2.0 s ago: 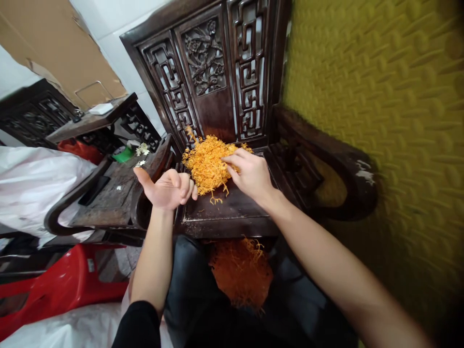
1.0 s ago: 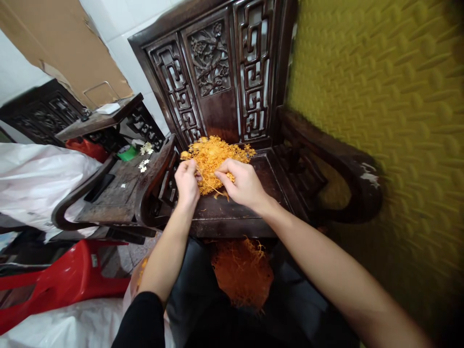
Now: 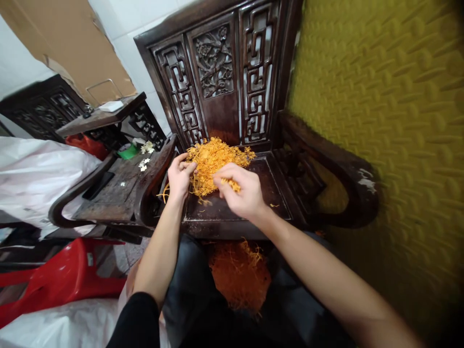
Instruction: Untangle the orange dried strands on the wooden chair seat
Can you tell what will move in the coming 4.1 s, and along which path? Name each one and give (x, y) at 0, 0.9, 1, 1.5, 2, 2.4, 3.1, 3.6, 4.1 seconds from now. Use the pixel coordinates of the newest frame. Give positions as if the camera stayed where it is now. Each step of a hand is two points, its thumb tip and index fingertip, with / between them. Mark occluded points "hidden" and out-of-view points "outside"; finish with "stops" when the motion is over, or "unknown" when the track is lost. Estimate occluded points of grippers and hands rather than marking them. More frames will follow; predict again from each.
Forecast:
orange branching stem: (174, 187) (206, 197) (214, 197) (213, 198) (182, 169) (227, 194) (206, 205) (215, 236) (232, 277)
handful of orange florets: (233, 185) (235, 167) (236, 167) (262, 158) (228, 181) hidden hidden (262, 157) (225, 194)
left hand: (199, 165)/(192, 158) (217, 168)/(203, 171) (220, 169)/(205, 172) (219, 172)/(210, 167) (221, 170)/(224, 166) (227, 172)/(226, 160) (231, 170)/(224, 175) (261, 247)/(260, 248) (240, 194)/(229, 172)
right hand: (217, 177)/(214, 179) (225, 155)/(221, 154) (223, 157)/(222, 159) (258, 142)/(259, 145) (221, 159)/(224, 178) (229, 158)/(233, 175) (223, 161)/(231, 178) (261, 141)/(256, 150) (216, 174)/(210, 181)

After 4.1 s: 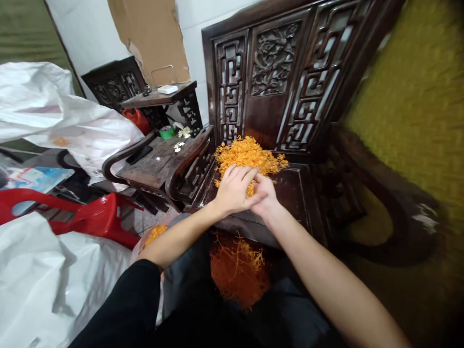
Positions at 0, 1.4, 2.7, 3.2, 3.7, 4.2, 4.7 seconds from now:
orange sprig with florets: hidden hidden hidden hidden hidden (228, 193) (230, 214)
right hand: (248, 167)/(240, 172) (246, 172)/(243, 159) unknown

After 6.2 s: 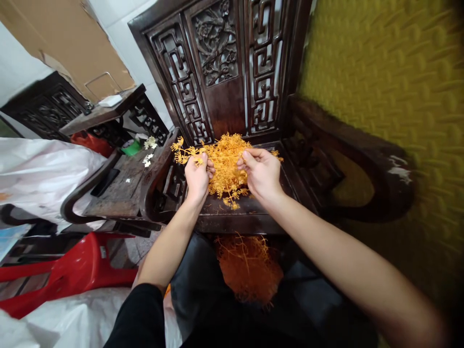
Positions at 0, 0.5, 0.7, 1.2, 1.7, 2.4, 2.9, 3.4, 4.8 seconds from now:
orange sprig with florets: (197, 158) (211, 144) (216, 150) (230, 181) (220, 174) (211, 179) (212, 173) (212, 176) (206, 180)
left hand: (209, 150)/(207, 160) (223, 153)/(218, 159) (232, 157)/(231, 159) (231, 158)/(226, 179) (231, 166)/(229, 182) (183, 152)/(183, 173) (229, 171)/(221, 183) (237, 184)/(230, 190) (229, 186)/(219, 193)
right hand: (241, 152)/(245, 153) (271, 135)/(279, 133) (260, 144)/(261, 138) (245, 142)/(250, 156) (231, 156)/(234, 166) (249, 149)/(257, 155) (248, 156)/(246, 158) (237, 143)/(245, 159) (272, 148)/(277, 147)

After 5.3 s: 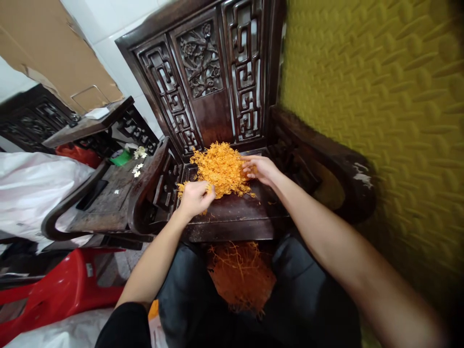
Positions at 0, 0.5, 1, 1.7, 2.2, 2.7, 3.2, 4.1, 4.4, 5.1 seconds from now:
orange sprig with florets: (193, 190) (224, 213) (218, 213) (216, 212) (206, 201) (209, 198) (211, 198) (178, 201) (183, 198) (206, 217)
left hand: (215, 188)/(204, 199) (206, 168)/(204, 177) (207, 172)/(199, 183) (199, 167)/(194, 180) (198, 173)/(194, 193) (211, 172)/(210, 186) (218, 176)/(211, 186) (211, 176)/(209, 180) (188, 167)/(187, 172) (229, 200)/(229, 189)
right hand: (246, 165)/(243, 159) (213, 162)/(213, 158) (218, 173)/(222, 181) (226, 170)/(223, 164) (254, 153)/(252, 157) (221, 175)/(222, 185) (225, 183)/(224, 186) (215, 181)/(215, 182) (216, 200)/(222, 205) (246, 161)/(238, 160)

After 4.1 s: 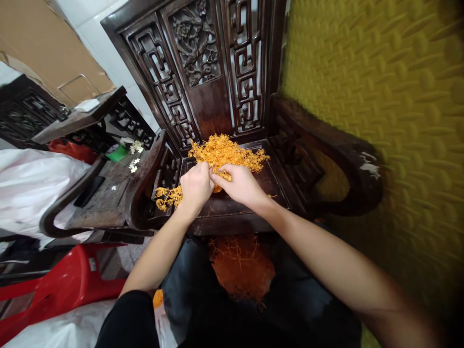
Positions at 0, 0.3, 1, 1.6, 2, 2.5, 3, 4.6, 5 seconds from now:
orange sprig with florets: (175, 196) (181, 192) (204, 213) (198, 217) (204, 187) (210, 173) (209, 195) (197, 214) (204, 208)
left hand: (209, 169)/(207, 173) (185, 160)/(184, 166) (227, 195)/(228, 182) (154, 154)/(182, 162) (174, 192)/(200, 181) (209, 168)/(212, 170) (225, 168)/(219, 176) (218, 177)/(210, 186) (222, 178)/(214, 187)
right hand: (214, 174)/(214, 175) (214, 194)/(220, 200) (246, 152)/(237, 152) (211, 211)/(199, 196) (228, 164)/(224, 160) (232, 158)/(222, 147) (227, 154)/(223, 146) (262, 134)/(263, 139) (227, 152)/(230, 153)

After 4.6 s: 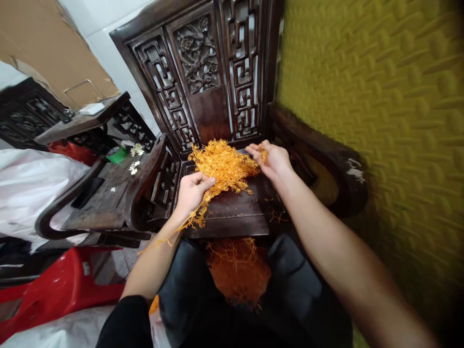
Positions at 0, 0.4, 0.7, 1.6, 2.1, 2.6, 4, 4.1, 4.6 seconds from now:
orange sprig with florets: (197, 213) (203, 208) (202, 214) (205, 208) (211, 191) (202, 205) (202, 190) stops
left hand: (217, 178)/(210, 187) (221, 179)/(214, 187) (226, 191)/(216, 198) (209, 176)/(203, 181) (214, 181)/(204, 170) (209, 176)/(199, 171) (211, 172)/(207, 177) (211, 173)/(206, 178) (203, 182)/(200, 185)
right hand: (259, 139)/(259, 143) (227, 154)/(229, 156) (262, 143)/(267, 143) (244, 144)/(247, 148) (210, 175)/(211, 175) (281, 123)/(280, 133) (223, 159)/(230, 165) (225, 155)/(232, 160) (247, 158)/(250, 151)

